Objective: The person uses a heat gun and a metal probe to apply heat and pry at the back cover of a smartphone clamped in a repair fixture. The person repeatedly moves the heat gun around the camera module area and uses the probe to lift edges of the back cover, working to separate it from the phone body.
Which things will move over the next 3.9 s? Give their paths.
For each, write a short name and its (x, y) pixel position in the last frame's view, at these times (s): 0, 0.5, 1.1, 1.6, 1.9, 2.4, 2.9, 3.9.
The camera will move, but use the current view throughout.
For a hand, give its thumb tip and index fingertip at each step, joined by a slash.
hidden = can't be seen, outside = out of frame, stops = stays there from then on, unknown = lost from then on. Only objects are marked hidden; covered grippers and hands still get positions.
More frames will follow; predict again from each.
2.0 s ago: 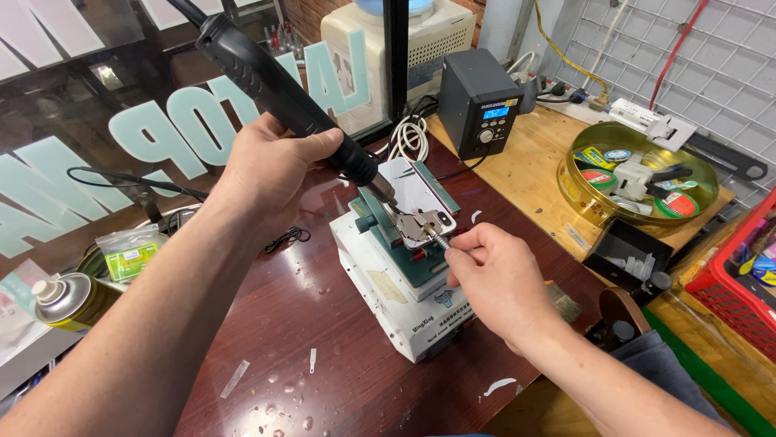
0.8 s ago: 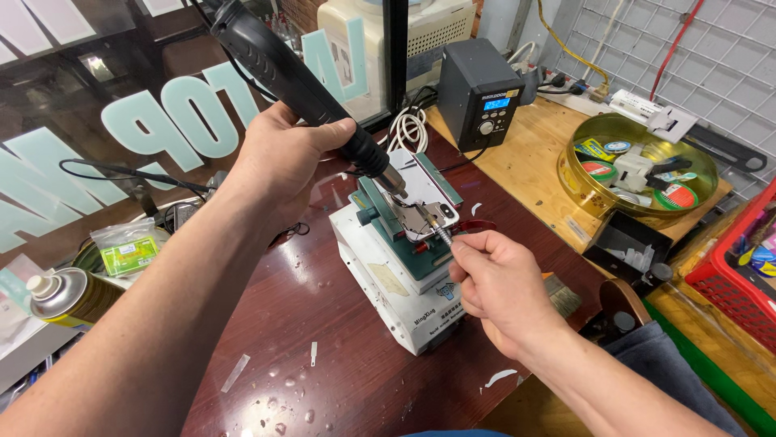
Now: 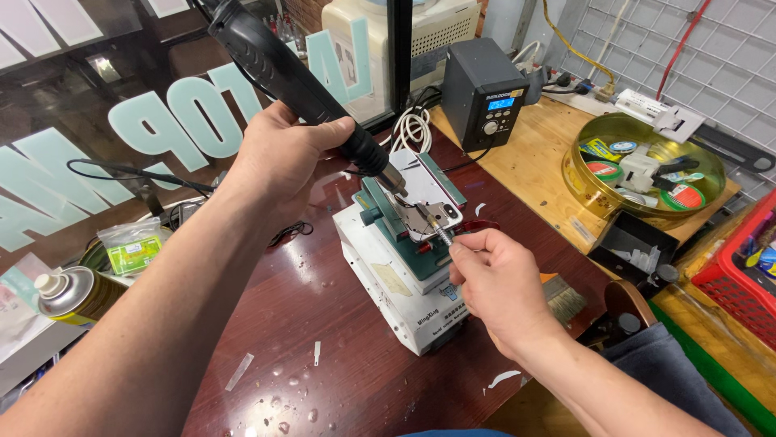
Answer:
black heat gun: (301, 90) (284, 98) (315, 98) (343, 98) (350, 90) (354, 92) (354, 89) (235, 173)
metal probe knife: (443, 235) (463, 233) (451, 236) (452, 236) (455, 238) (456, 238) (457, 238) (510, 198)
left hand: (346, 122)/(339, 117) (328, 123)/(325, 117) (358, 124)/(355, 116) (381, 121)/(376, 113) (390, 115)/(385, 108) (392, 117)/(389, 110) (393, 116)/(389, 107) (267, 189)/(272, 187)
right hand: (454, 249)/(452, 250) (472, 246)/(471, 249) (457, 246)/(457, 249) (457, 248)/(458, 250) (462, 249)/(461, 253) (463, 254)/(464, 257) (463, 252)/(463, 255) (500, 215)/(501, 227)

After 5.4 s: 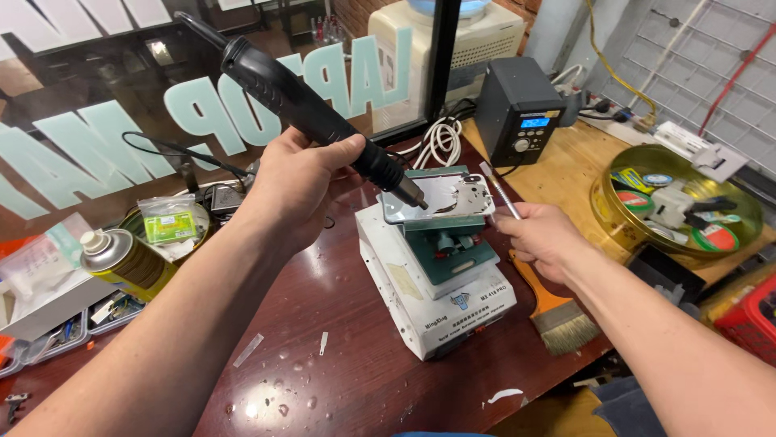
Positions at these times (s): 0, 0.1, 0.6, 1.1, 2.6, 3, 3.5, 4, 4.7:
black heat gun: (315, 119) (327, 114) (293, 148) (300, 134) (352, 89) (358, 91) (372, 76) (372, 73) (365, 74)
metal probe knife: (503, 197) (507, 203) (509, 216) (493, 207) (490, 194) (481, 196) (476, 195) (477, 199) (487, 203)
left hand: (356, 138)/(348, 136) (368, 135)/(361, 134) (331, 163)/(326, 164) (339, 148)/(333, 150) (390, 108)/(383, 105) (396, 110)/(389, 106) (405, 95)/(397, 92) stops
right hand: (494, 222)/(493, 226) (493, 231)/(494, 227) (500, 236)/(513, 235) (505, 214)/(499, 209) (505, 200)/(498, 202) (497, 200)/(494, 206) (488, 200)/(488, 203) (495, 201)/(489, 206) (498, 197)/(502, 207)

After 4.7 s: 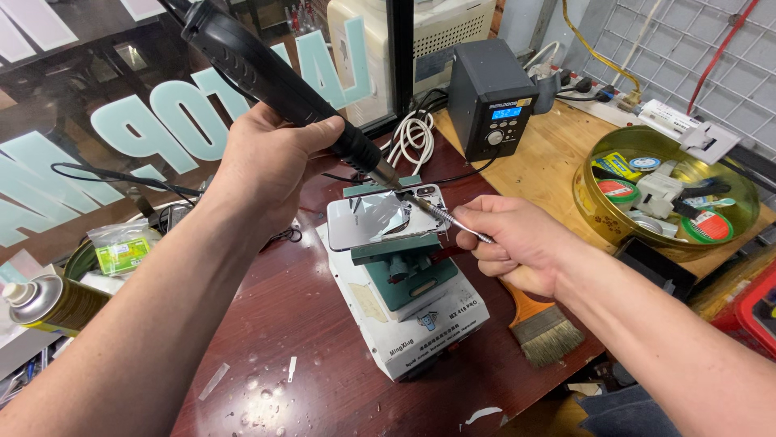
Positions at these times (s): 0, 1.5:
black heat gun: (289, 95) (271, 104)
metal probe knife: (451, 220) (441, 186)
left hand: (337, 119)/(329, 111) (318, 125)/(312, 122)
right hand: (463, 213)/(468, 223) (459, 189)/(459, 185)

